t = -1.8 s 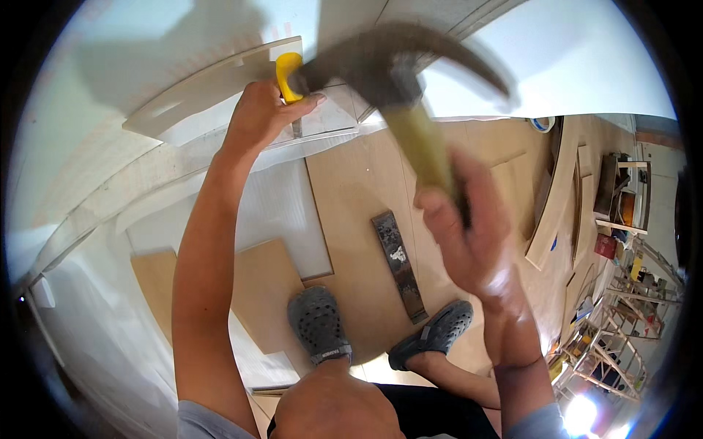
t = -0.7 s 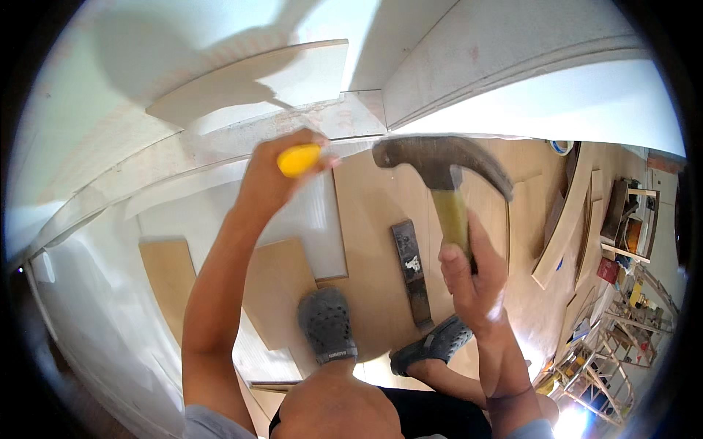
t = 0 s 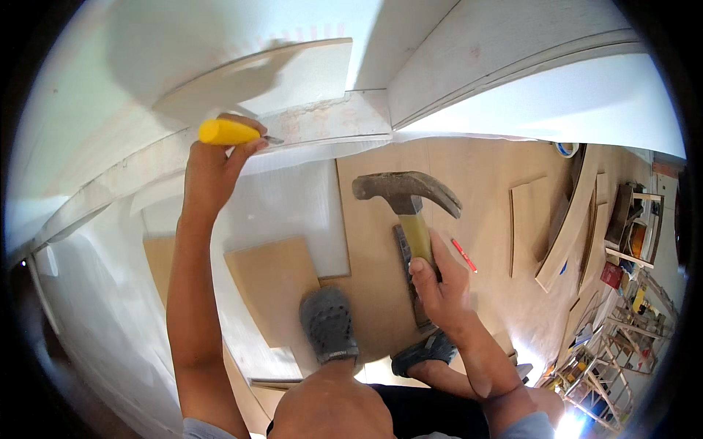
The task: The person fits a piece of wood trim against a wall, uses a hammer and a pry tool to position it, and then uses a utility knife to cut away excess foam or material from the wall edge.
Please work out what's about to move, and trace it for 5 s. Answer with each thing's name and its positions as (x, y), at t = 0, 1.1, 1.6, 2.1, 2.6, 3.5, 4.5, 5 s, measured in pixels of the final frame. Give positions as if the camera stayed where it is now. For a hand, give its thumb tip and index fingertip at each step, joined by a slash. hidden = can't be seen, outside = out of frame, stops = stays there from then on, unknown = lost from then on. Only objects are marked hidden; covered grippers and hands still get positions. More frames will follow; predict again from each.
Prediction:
claw hammer with yellow-green handle: (413, 223) (290, 76) (266, 93) (267, 90) (278, 110) (456, 217) (431, 246) (392, 230)
yellow-handled chisel: (237, 134) (257, 120) (258, 117) (257, 118) (260, 124) (256, 167) (258, 130) (235, 137)
left hand: (259, 140)/(255, 133) (275, 138)/(256, 131) (275, 133)/(260, 123) (276, 136)/(261, 128) (274, 138)/(262, 124) (266, 169)/(264, 151) (280, 119)/(281, 107) unknown
right hand: (415, 264)/(423, 230) (348, 172)/(344, 78) (338, 172)/(314, 95) (339, 157)/(316, 84) (355, 170)/(327, 98) (476, 264)/(478, 211) (440, 246)/(449, 234) (397, 260)/(407, 240)

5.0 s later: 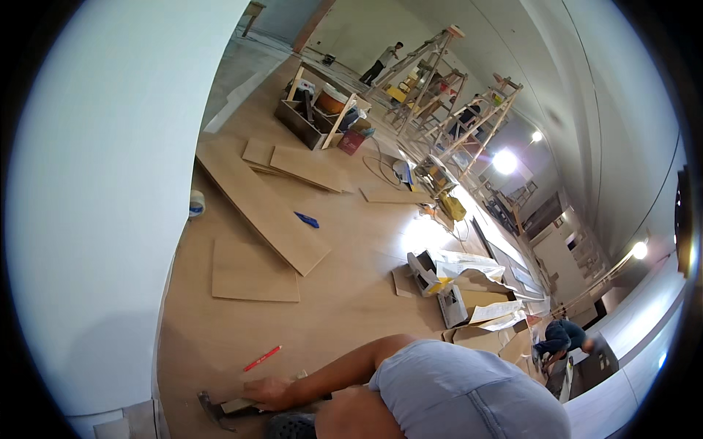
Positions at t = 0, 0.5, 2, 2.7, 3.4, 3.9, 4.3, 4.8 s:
claw hammer with yellow-green handle: (234, 406) (253, 404) (232, 409) (230, 410) hidden hidden outside outside
right hand: (261, 407)/(244, 396) (277, 406)/(262, 397) (255, 408)/(235, 402) (250, 410)/(231, 404) unknown

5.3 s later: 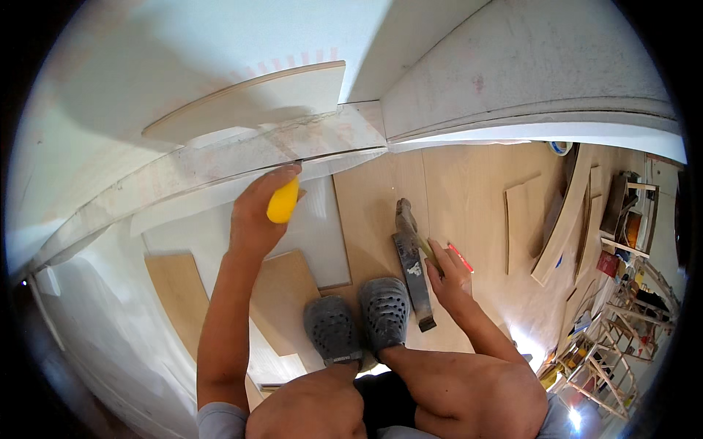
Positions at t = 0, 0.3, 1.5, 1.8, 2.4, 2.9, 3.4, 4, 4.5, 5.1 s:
claw hammer with yellow-green handle: (420, 241) (422, 226) (424, 218) (423, 219) (431, 225) (431, 225) (431, 225) (429, 222) (468, 199) (437, 204)
yellow-handled chisel: (285, 199) (281, 159) (285, 187) (292, 210) (234, 162) (284, 152) (305, 138) (320, 123) (328, 138) (332, 148)
left hand: (300, 193)/(294, 174) (298, 166)/(292, 150) (304, 187)/(294, 170) (304, 205)/(303, 188) (241, 161)/(235, 151) (309, 155)/(289, 137) (328, 145)/(310, 129) (341, 141)/(326, 125) (342, 156)/(334, 141) (342, 159)/(331, 145)
right hand: (429, 264)/(431, 239) (433, 245)/(438, 225) (430, 236)/(439, 223) (418, 227)/(424, 215) (380, 227)/(378, 216) (394, 252)/(391, 239) (402, 252)/(400, 239) (437, 241)/(448, 224) (464, 244)/(453, 230) (443, 255)/(450, 225)

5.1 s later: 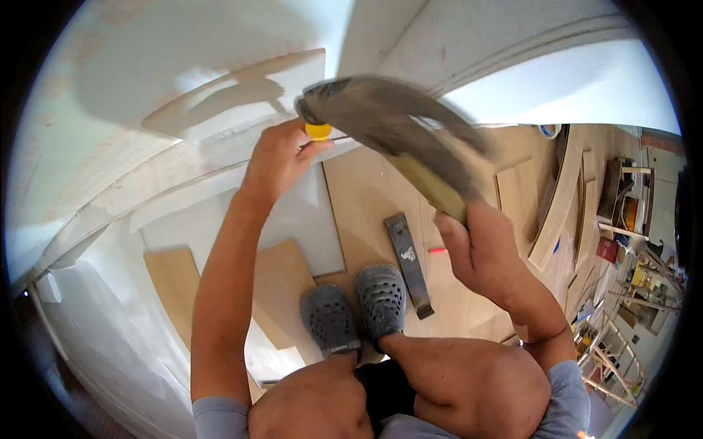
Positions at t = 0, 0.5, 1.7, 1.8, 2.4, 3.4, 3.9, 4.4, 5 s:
claw hammer with yellow-green handle: (417, 170) (418, 184) (439, 219) (440, 221) (440, 219) (440, 219) (413, 182) (388, 164) (386, 164)
yellow-handled chisel: (319, 131) (313, 144) (320, 151) (301, 141) (276, 176) (360, 185) (329, 141) (321, 139) (316, 133)
left hand: (328, 140)/(318, 128) (324, 148)/(318, 130) (314, 153)/(317, 139) (314, 150)/(316, 134) (299, 174)/(295, 158) (361, 175)/(369, 158) (344, 146)/(346, 131) (339, 143)/(340, 129) (336, 138)/(337, 127)
right hand: (428, 221)/(434, 192) (425, 215)/(429, 195) (446, 242)/(455, 230) (446, 243)/(456, 231) (445, 237)/(454, 225) (442, 238)/(451, 224) (404, 206)/(408, 209) (366, 173)/(370, 181) (362, 174)/(368, 183)

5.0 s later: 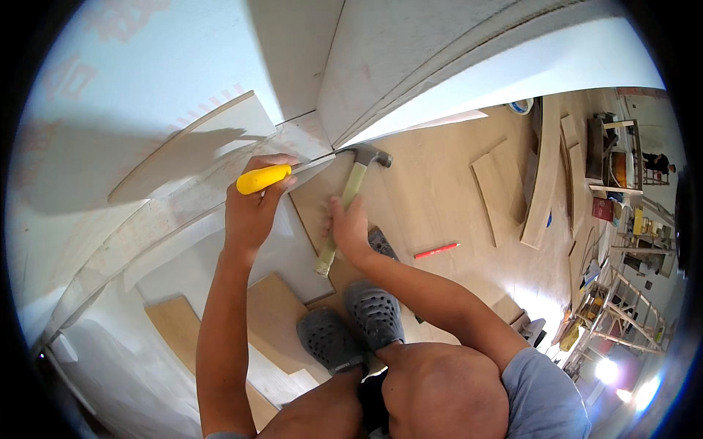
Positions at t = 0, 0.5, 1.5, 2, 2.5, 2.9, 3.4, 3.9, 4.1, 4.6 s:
yellow-handled chisel: (270, 177) (281, 177) (243, 177) (243, 154) (255, 160) (259, 155) (239, 186) (250, 162) (248, 166) (243, 159)
left hand: (290, 177)/(289, 165) (299, 179)/(298, 165) (261, 182)/(260, 168) (257, 170)/(256, 161) (285, 171)/(272, 177) (290, 145)/(273, 165) (265, 155)/(260, 184) (281, 169)/(255, 173) (279, 175)/(250, 173) (279, 154)/(259, 174)

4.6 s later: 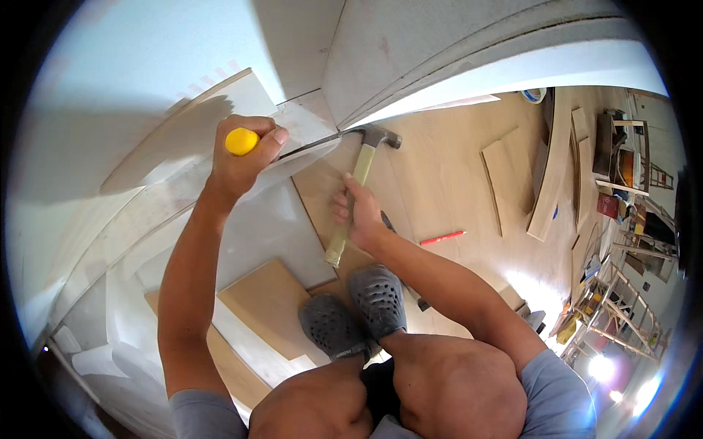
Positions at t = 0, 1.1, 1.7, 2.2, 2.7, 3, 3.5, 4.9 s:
claw hammer with yellow-green handle: (362, 167) (363, 167) (359, 167) (358, 166) (377, 181) (375, 169) (356, 169) (356, 173)
yellow-handled chisel: (243, 142) (242, 163) (249, 161) (244, 166) (225, 187) (227, 163) (225, 170) (236, 137)
left hand: (281, 136)/(260, 158) (279, 177)/(251, 171) (282, 138)/(266, 162) (270, 136)/(262, 164) (257, 153)/(248, 178) (258, 143)/(240, 163) (261, 148)/(247, 170) (271, 137)/(248, 152)
right hand: (347, 177)/(345, 190) (345, 177)/(345, 190) (341, 177)/(343, 191) (338, 175)/(339, 189) (355, 195)/(357, 207) (351, 180)/(353, 192) (330, 177)/(330, 191) (338, 187)/(343, 200)

